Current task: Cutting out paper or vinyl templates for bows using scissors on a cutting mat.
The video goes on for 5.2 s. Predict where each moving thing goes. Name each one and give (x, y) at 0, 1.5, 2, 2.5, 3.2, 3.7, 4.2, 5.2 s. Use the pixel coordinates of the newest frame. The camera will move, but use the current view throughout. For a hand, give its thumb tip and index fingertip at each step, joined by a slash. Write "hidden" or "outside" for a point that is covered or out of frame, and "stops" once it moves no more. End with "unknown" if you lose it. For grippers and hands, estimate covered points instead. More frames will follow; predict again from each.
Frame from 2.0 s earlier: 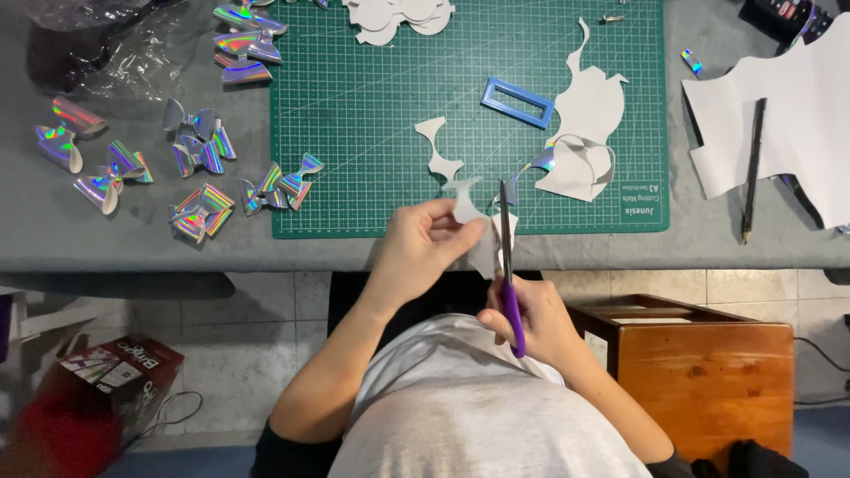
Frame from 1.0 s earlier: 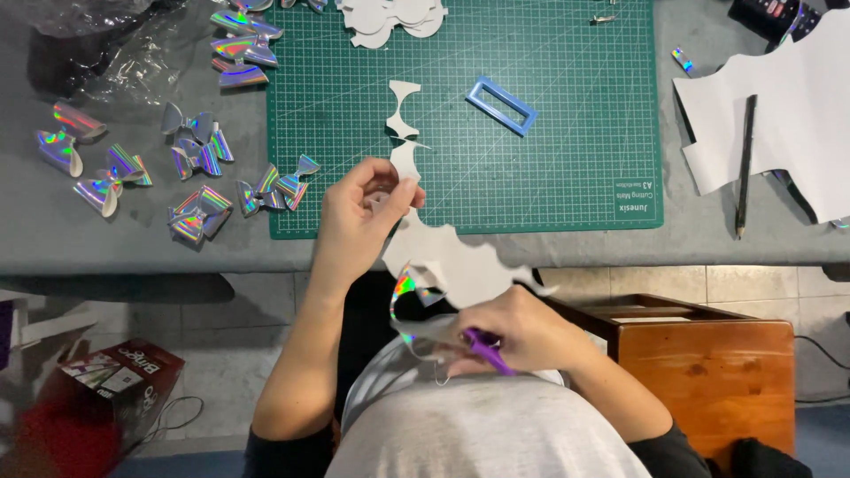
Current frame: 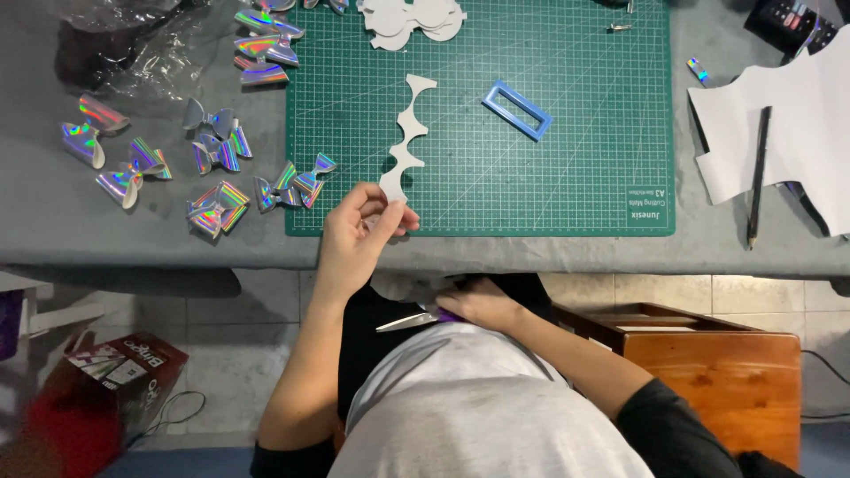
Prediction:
purple-handled scissors: (432, 317) (587, 219) (602, 230) (592, 268) (508, 283) (510, 277) (512, 278) (524, 289)
narrow white-backed vinyl strip: (400, 162) (508, 232) (504, 253) (493, 230) (494, 234) (492, 238) (490, 238) (488, 223)
wavy-edged white vinyl piece: (414, 284) (594, 150) stops
left hand: (399, 207)/(399, 206) (500, 275)/(508, 236) (488, 292)/(486, 227) (493, 239)/(499, 230) (498, 243)/(503, 239) (502, 243)/(503, 250) (505, 244)/(508, 242) (500, 238)/(500, 234)
right hand: (456, 307)/(443, 300) (536, 256)/(560, 255) (531, 238)/(566, 243) (539, 290)/(554, 290) (481, 330)/(491, 303) (477, 324)/(487, 293) (477, 321)/(499, 308) (513, 342)/(526, 325)

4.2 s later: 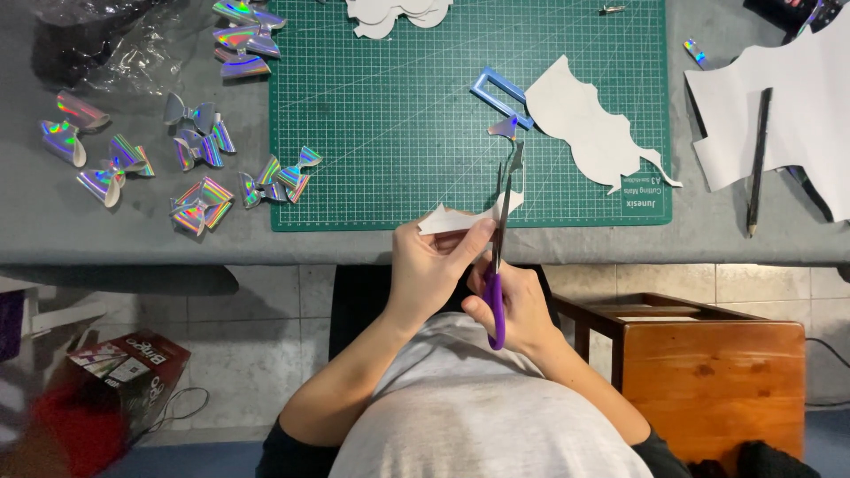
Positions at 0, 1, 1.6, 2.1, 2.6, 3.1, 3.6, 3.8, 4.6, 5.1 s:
purple-handled scissors: (497, 260) (508, 270) (543, 304) (516, 277) stops
narrow white-backed vinyl strip: (471, 219) (469, 203) (464, 198) (471, 201) (472, 203) (473, 206) (474, 207) (474, 206) (480, 211) (479, 212)
left hand: (486, 224)/(490, 223) (481, 218)/(481, 214) (466, 215)/(462, 205) (476, 228)/(473, 219) (481, 233)/(476, 223) stops
right hand: (461, 304)/(485, 291) (496, 324)/(511, 307) (574, 367)/(563, 349) (522, 340)/(530, 315) (508, 334)/(524, 309) (509, 337)/(528, 313) (506, 337)/(531, 315) (505, 336)/(532, 317) (504, 336)/(527, 314) (500, 332)/(530, 313)

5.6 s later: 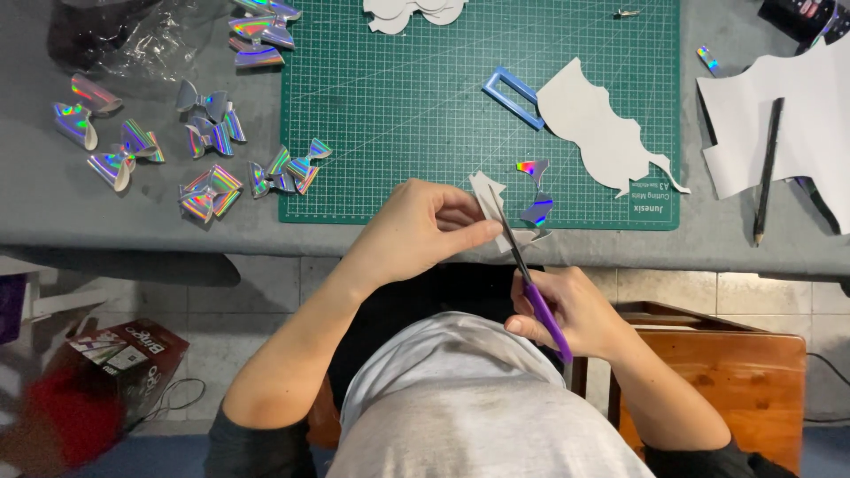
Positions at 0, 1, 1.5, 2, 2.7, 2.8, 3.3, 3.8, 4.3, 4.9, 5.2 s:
purple-handled scissors: (523, 270) (521, 266) (522, 265) (521, 262) (523, 263) (523, 266) (524, 261) (521, 260) (515, 248) (565, 235) (589, 220)
narrow white-backed vinyl strip: (491, 208) (498, 215) (500, 220) (505, 230) (506, 233) (506, 234) (511, 243) (509, 244) (507, 245) (455, 227) (435, 212)
left hand: (491, 228)/(485, 221) (494, 224)/(486, 221) (492, 218)/(487, 214) (492, 218)/(489, 212) (494, 219)/(489, 212) (494, 220)/(488, 213) (500, 230)/(498, 224) (499, 221)/(496, 221) (499, 222)/(495, 222) (457, 210)/(454, 211) (440, 211)/(440, 206)
right hand: (506, 328)/(532, 312) (502, 322)/(532, 306) (503, 323)/(531, 308) (505, 325)/(529, 304) (501, 322)/(529, 311) (500, 324)/(529, 312) (503, 320)/(526, 301) (499, 317)/(525, 302) (490, 300)/(518, 288) (529, 270)/(545, 268) (546, 245)/(567, 192)

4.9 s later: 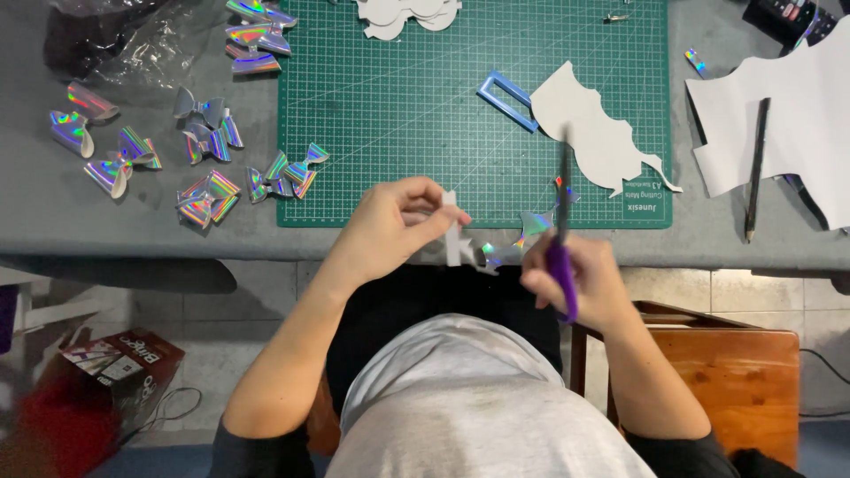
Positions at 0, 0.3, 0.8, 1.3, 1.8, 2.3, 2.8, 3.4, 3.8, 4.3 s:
purple-handled scissors: (560, 235) (585, 220) (524, 271) (514, 280) (511, 282) (507, 274) (552, 262) (574, 242) (576, 236) (543, 205)
narrow white-backed vinyl strip: (452, 228) (431, 213) (478, 224) (490, 244) (489, 251) (483, 241) (463, 267) (436, 143) outside hidden
left hand: (454, 211)/(451, 212) (437, 212)/(437, 208) (471, 226)/(476, 228) (485, 245)/(484, 250) (485, 253)/(483, 256) (482, 241)/(479, 246) (449, 257)/(450, 240) (435, 143)/(428, 131) outside (545, 155)/(546, 139)
right hand: (526, 269)/(542, 268) (542, 245)/(562, 193) (515, 328)/(522, 303) (508, 343)/(517, 312) (501, 338)/(521, 321) (491, 316)/(510, 317) (533, 304)/(544, 307) (542, 279)/(566, 249) (552, 269)/(579, 234) (558, 246)/(560, 211)

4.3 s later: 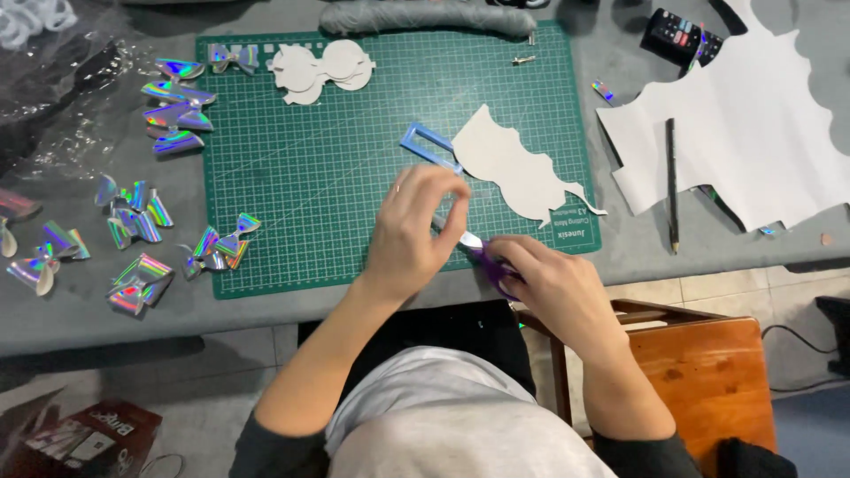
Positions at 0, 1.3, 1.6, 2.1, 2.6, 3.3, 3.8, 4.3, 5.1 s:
purple-handled scissors: (475, 246) (472, 247) (472, 247) (472, 247) (472, 247) (472, 247) (472, 247) (479, 262) (558, 211)
wavy-edged white vinyl piece: (507, 165) (507, 165) (514, 166) (517, 162) (535, 137) (408, 239) (412, 263) (403, 267) (418, 239)
left hand: (464, 203)/(459, 189) (418, 337)/(414, 330) (426, 342)/(422, 335) (419, 347)/(415, 339) (412, 330)/(409, 318) (417, 308)/(415, 279) (409, 311)/(404, 283) (401, 312)/(394, 270) (414, 287)/(403, 244)
right hand: (500, 282)/(494, 249) (545, 167)/(567, 129) (535, 184)/(552, 150) (526, 198)/(559, 147) (542, 171)/(565, 143) (439, 274)/(451, 233) (502, 267)/(503, 243) (520, 294)/(501, 247) (510, 246)/(532, 236)

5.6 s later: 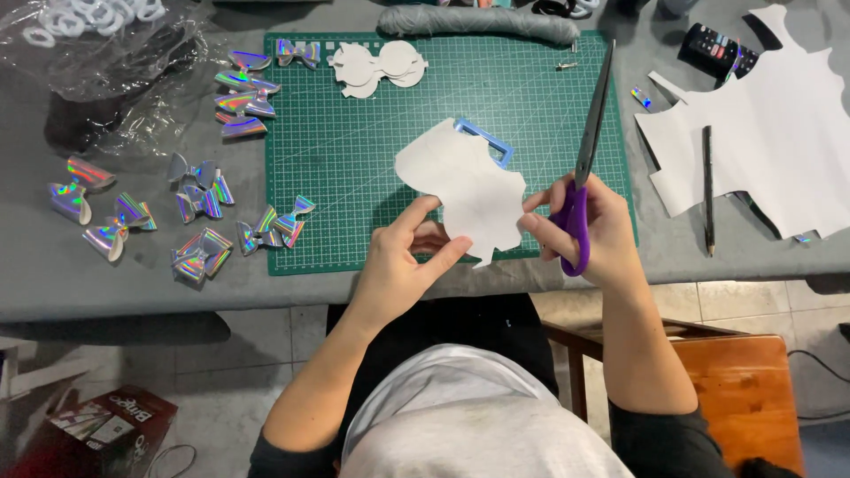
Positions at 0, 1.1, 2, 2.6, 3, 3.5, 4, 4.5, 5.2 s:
purple-handled scissors: (580, 181) (547, 290) (511, 270) (515, 273) (516, 270) (535, 284) (523, 272) (520, 273) (519, 282)
wavy-edged white vinyl piece: (470, 190) (426, 208) (441, 273) (442, 285) (438, 277) (421, 268) (449, 286) (448, 290) (416, 241)
left hand: (467, 245)/(452, 203) (468, 234)/(474, 222) (486, 267)/(494, 267) (479, 278)/(503, 283) (476, 272)/(497, 279) (483, 272)/(483, 246) (492, 281)/(514, 278) (489, 281)/(514, 287) (479, 245)/(487, 244)
right hand: (527, 218)/(555, 206) (524, 343)/(524, 316) (480, 328)/(469, 288) (487, 326)/(472, 283) (491, 322)/(481, 291) (529, 344)/(522, 321) (491, 322)/(483, 296) (484, 311)/(481, 295) (506, 336)/(504, 317)

